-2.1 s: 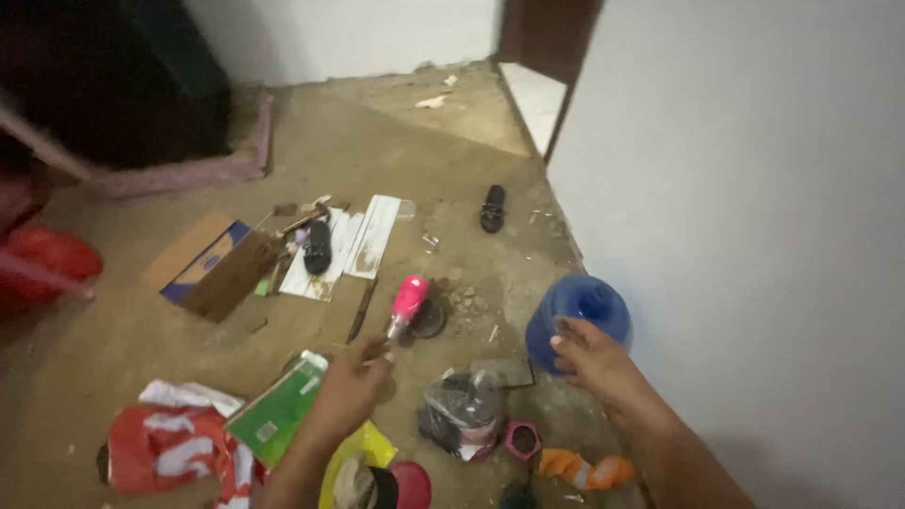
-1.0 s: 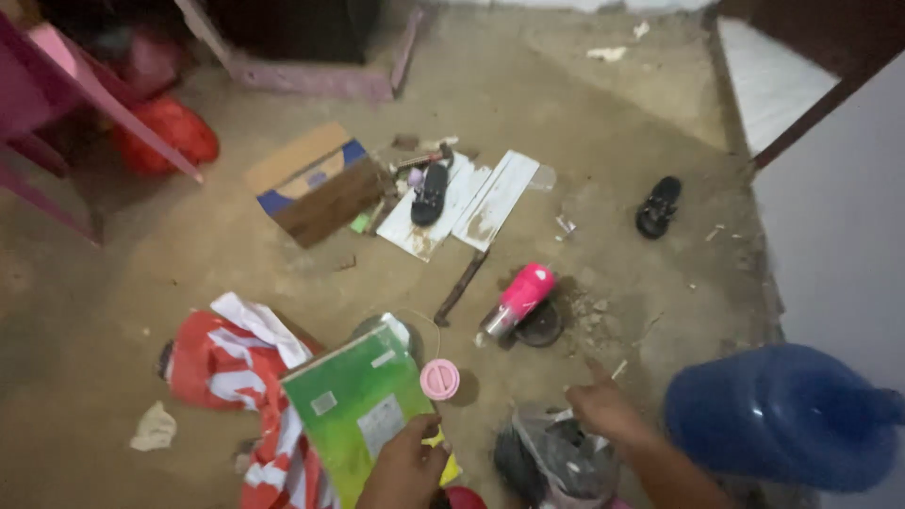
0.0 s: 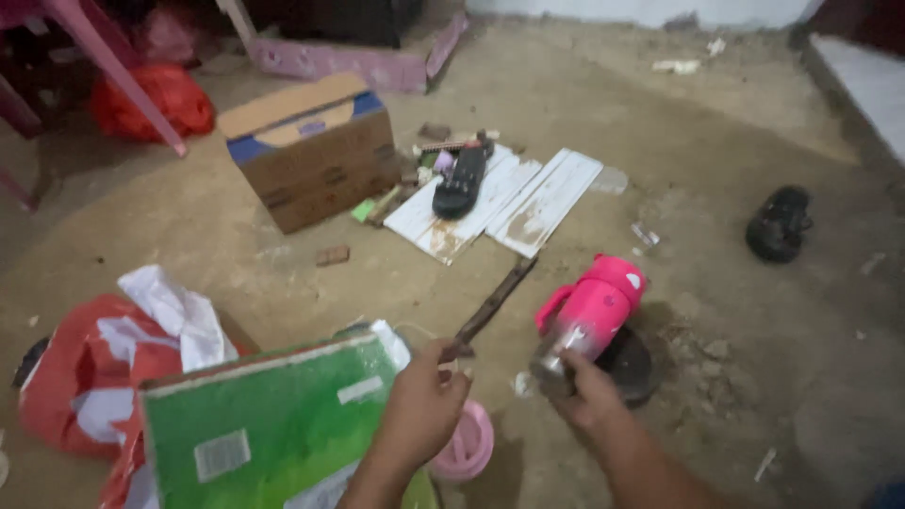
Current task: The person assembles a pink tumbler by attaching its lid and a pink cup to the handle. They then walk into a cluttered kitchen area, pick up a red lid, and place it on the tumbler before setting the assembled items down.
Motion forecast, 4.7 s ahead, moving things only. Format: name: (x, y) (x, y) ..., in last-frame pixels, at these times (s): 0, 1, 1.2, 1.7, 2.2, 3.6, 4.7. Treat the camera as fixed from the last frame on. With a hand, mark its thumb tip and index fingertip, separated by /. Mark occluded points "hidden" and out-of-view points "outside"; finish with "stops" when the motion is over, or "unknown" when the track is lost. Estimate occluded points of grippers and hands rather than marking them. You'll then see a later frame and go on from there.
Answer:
clear tumbler lid with pink flap: (619, 269) (413, 328) (461, 348) (483, 380) (578, 299) (588, 312) (575, 349)
left hand: (465, 375)/(461, 349) (476, 464)/(364, 356) (497, 480)/(387, 347) (519, 504)/(433, 369) (510, 508)/(418, 381) (501, 508)/(402, 382) (503, 483)/(391, 357)
right hand: (561, 352)/(553, 351) (558, 378)/(555, 283) (438, 478)/(493, 273) (443, 504)/(475, 313) (531, 454)/(585, 223) (608, 508)/(594, 251) outside/(572, 254)

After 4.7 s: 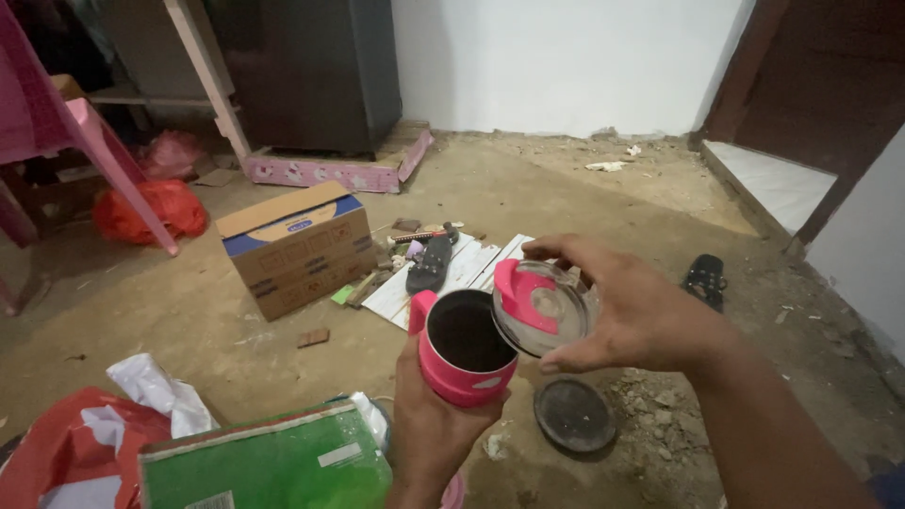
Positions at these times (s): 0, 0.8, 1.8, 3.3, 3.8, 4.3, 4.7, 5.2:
pink tumbler with handle: (467, 353) (475, 359) (484, 364) (468, 350) (410, 355) (422, 384) (474, 422) (449, 422)
clear tumbler lid with pink flap: (539, 307) (535, 298) (524, 301) (479, 311) (407, 301) (403, 301) (463, 299) (397, 280)
clear cup with light pink lid: (452, 493) (452, 493) (452, 493) (452, 493) (485, 471) (511, 408) (569, 365) (569, 386)
left hand: (507, 394)/(431, 324) (515, 395)/(443, 328) (517, 403)/(450, 332) (513, 388)/(441, 324) (453, 371)/(382, 337) (449, 385)/(403, 330) (441, 412)/(478, 365) (371, 408)/(452, 331)
right hand: (545, 375)/(529, 245) (520, 354)/(529, 249) (511, 347)/(518, 250) (473, 348)/(477, 264) (500, 475)/(473, 390) (519, 402)/(514, 354) (562, 298)/(543, 281) (572, 298)/(524, 297)

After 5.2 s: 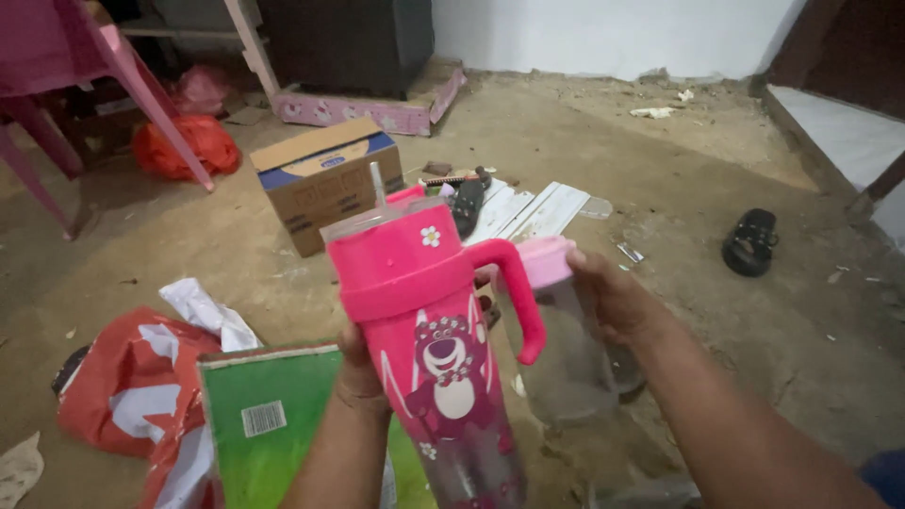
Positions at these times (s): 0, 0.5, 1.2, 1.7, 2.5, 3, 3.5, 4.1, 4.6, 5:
pink tumbler with handle: (428, 353) (401, 342) (449, 344) (474, 375) (398, 384) (425, 373) (397, 380) (422, 357) (387, 373) (386, 378)
clear tumbler lid with pink flap: (385, 216) (343, 212) (431, 239) (463, 268) (380, 286) (413, 270) (407, 265) (442, 252) (388, 249) (379, 252)
clear cup with light pink lid: (557, 332) (547, 341) (550, 366) (535, 368) (482, 403) (506, 398) (487, 334) (509, 320) (477, 307) (474, 313)
left hand: (348, 332)/(444, 271) (322, 321)/(416, 274) (434, 333)/(451, 298) (456, 349)/(478, 325) (370, 365)/(403, 344) (402, 345)/(434, 326) (357, 336)/(408, 329) (387, 327)/(437, 322) (338, 326)/(400, 315) (336, 327)/(397, 316)
right hand: (574, 248)/(532, 247) (562, 312)/(538, 249) (531, 378)/(568, 313) (528, 350)/(539, 320) (486, 407)/(473, 350) (542, 428)/(524, 356) (505, 378)/(465, 310) (504, 351)/(482, 273) (488, 357)/(469, 284) (483, 361)/(481, 282)

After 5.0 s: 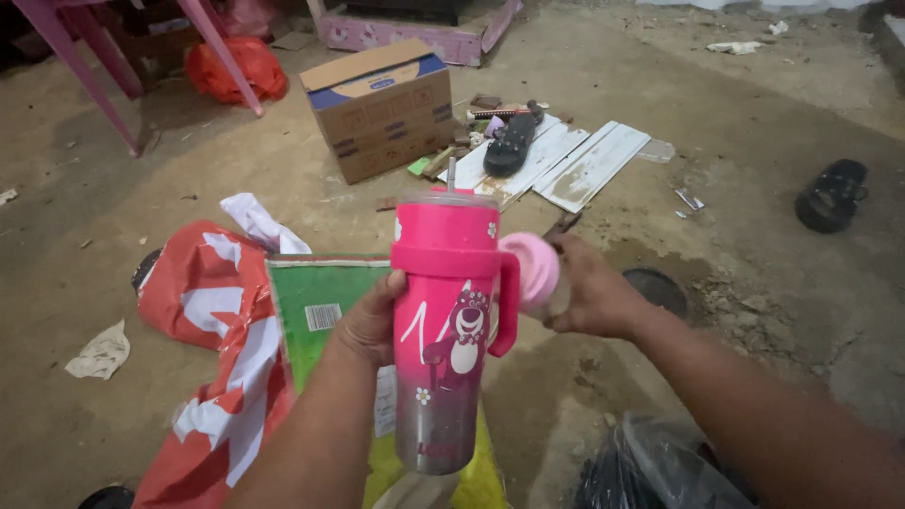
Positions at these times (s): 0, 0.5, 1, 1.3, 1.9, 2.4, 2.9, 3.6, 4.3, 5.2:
pink tumbler with handle: (444, 332) (444, 326) (427, 296) (422, 304) (422, 337) (437, 331) (443, 290) (438, 291) (455, 293) (429, 281)
clear tumbler lid with pink flap: (448, 198) (440, 191) (420, 161) (415, 168) (422, 198) (449, 195) (457, 168) (452, 171) (471, 178) (436, 158)
beige cap with black brim: (417, 493) (417, 493) (414, 499) (470, 467) (552, 315) (506, 306) (478, 303) (449, 289) (447, 293) (389, 267)
round red lid: (500, 493) (500, 493) (500, 493) (500, 493) (500, 493) (500, 493) (500, 493) (500, 493) (452, 489) (562, 320)
green and yellow sack: (375, 382) (375, 382) (375, 382) (375, 382) (375, 382) (375, 382) (375, 382) (375, 382) (476, 371) (455, 338)
left hand: (399, 273)/(459, 270) (398, 269)/(456, 264) (382, 256)/(442, 242) (375, 265)/(433, 254) (360, 291)/(436, 268) (386, 288)/(454, 271) (404, 249)/(455, 251) (403, 255)/(449, 251) (427, 255)/(468, 258) (405, 246)/(448, 233)
right hand: (542, 329)/(549, 244) (547, 310)/(545, 239) (482, 438)/(469, 386) (489, 425)/(460, 392) (519, 235)/(538, 208) (486, 239)/(480, 213) (536, 251)/(547, 248) outside/(467, 484) (498, 483)/(490, 455) (562, 299)/(564, 281)

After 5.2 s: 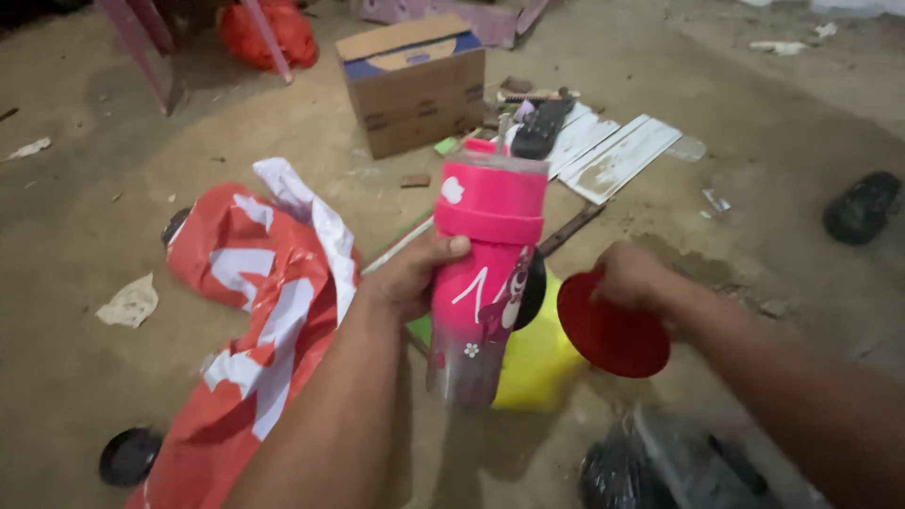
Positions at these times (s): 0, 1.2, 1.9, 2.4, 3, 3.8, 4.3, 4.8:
pink tumbler with handle: (481, 276) hidden hidden hidden hidden outside outside outside
clear tumbler lid with pink flap: (498, 158) hidden hidden hidden hidden outside outside outside
beige cap with black brim: (532, 290) hidden hidden hidden hidden outside outside hidden
round red lid: (612, 325) hidden hidden hidden hidden outside outside outside
right hand: (593, 297)/(595, 280) outside outside outside outside outside outside outside

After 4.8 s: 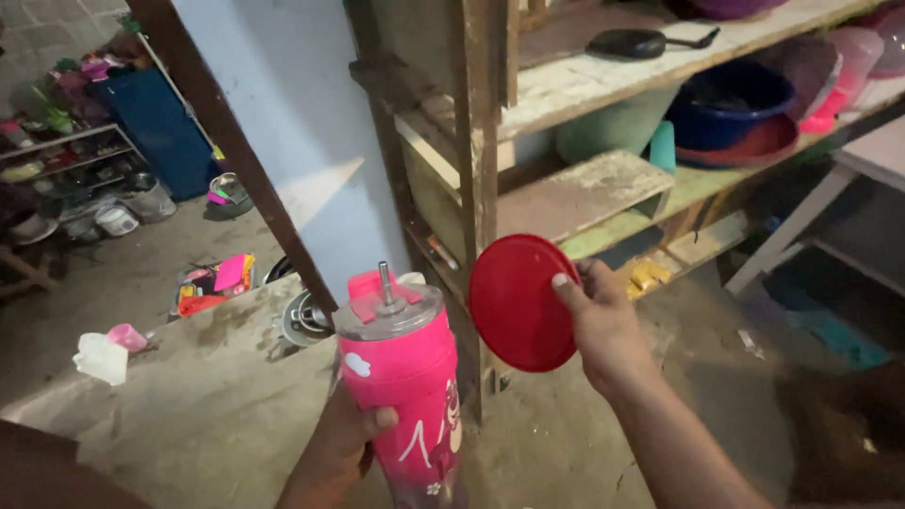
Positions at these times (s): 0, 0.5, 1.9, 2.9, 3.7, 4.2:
pink tumbler with handle: (406, 403) (383, 372) (354, 233) (343, 253) (353, 249) (345, 240)
clear tumbler lid with pink flap: (389, 308) (358, 278) (378, 163) (389, 192) (393, 183) (381, 176)
round red lid: (525, 303) (466, 284) (446, 209) (470, 279) (474, 264) (464, 259)
left hand: (392, 417)/(403, 333) (360, 369)/(373, 316) (330, 217)/(382, 197) (317, 231)/(399, 224) (323, 222)/(407, 206) (311, 216)/(397, 200)
right hand: (561, 273)/(556, 270) (492, 258)/(490, 250) (442, 164)/(457, 158) (488, 232)/(508, 231) (486, 218)/(506, 219) (475, 216)/(494, 213)

